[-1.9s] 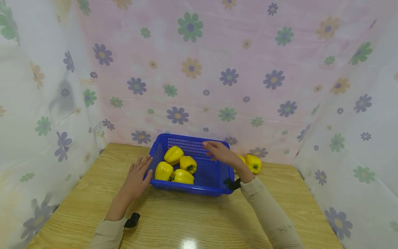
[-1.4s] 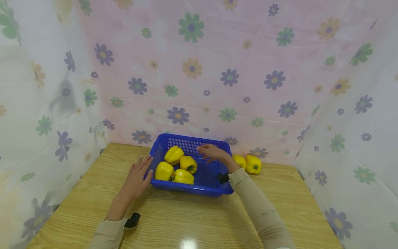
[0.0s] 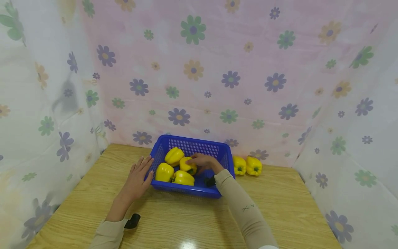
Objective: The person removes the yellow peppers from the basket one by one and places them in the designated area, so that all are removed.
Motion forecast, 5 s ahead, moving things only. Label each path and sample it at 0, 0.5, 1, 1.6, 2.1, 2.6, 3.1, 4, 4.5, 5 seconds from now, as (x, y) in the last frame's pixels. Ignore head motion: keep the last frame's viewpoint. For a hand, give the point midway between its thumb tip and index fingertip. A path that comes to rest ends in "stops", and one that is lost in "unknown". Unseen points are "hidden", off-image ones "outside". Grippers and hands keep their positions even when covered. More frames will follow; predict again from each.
yellow bell pepper: (188, 165) (188, 164) (193, 165) (196, 168) (196, 168) (196, 168) (197, 168) (197, 166) (199, 164) (201, 161)
right hand: (191, 162) (189, 162) (196, 161) (197, 163) (197, 163) (198, 163) (198, 163) (199, 160) (200, 158) (203, 156)

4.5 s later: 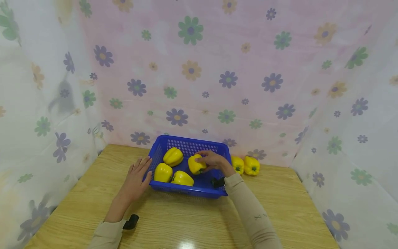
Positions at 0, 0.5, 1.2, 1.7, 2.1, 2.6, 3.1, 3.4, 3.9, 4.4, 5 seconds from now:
yellow bell pepper: (197, 164) (199, 161) (203, 166) (209, 171) (218, 178) (236, 185) (251, 192) (255, 193) (262, 190) (268, 180) (268, 171)
right hand: (198, 158) (201, 156) (206, 159) (214, 164) (224, 171) (244, 177) (260, 185) (262, 185) (271, 184) (275, 174) (275, 165)

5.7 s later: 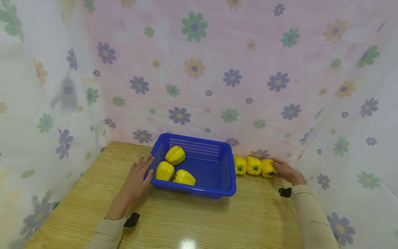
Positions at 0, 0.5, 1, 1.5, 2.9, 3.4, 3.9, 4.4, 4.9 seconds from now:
right hand: (275, 162) (277, 162) (278, 162) (283, 160) (223, 169) (210, 171) (197, 172) (188, 175) (188, 174)

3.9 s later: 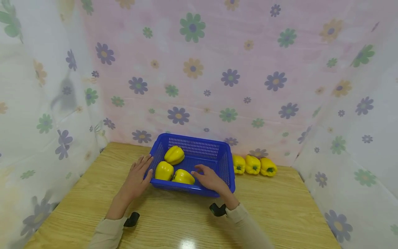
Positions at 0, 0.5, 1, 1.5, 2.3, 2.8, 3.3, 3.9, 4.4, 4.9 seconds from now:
right hand: (196, 171) (187, 175) (187, 174) (190, 168) (185, 171) (186, 167) (184, 168) (185, 169) (185, 168) (186, 164)

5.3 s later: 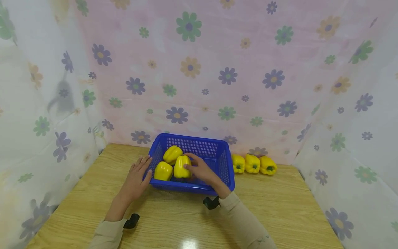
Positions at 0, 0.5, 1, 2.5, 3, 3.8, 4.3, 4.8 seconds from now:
yellow bell pepper: (183, 167) (189, 166) (199, 172) (251, 196) (243, 188) (242, 180) stops
right hand: (187, 160) (195, 159) (207, 165) (259, 186) (251, 181) (248, 173) stops

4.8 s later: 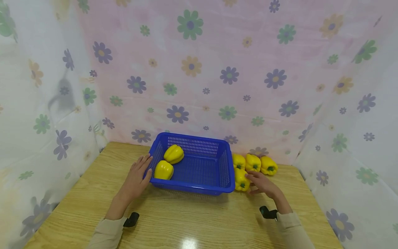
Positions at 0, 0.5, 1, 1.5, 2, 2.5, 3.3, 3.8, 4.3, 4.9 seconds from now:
yellow bell pepper: (164, 170) (164, 170) (164, 170) (164, 170) (164, 170) (163, 170) (175, 173) stops
right hand: (250, 175) (244, 170) (214, 173) (186, 177) (174, 172) (169, 169) (182, 166) (180, 168) (180, 164) (181, 165)

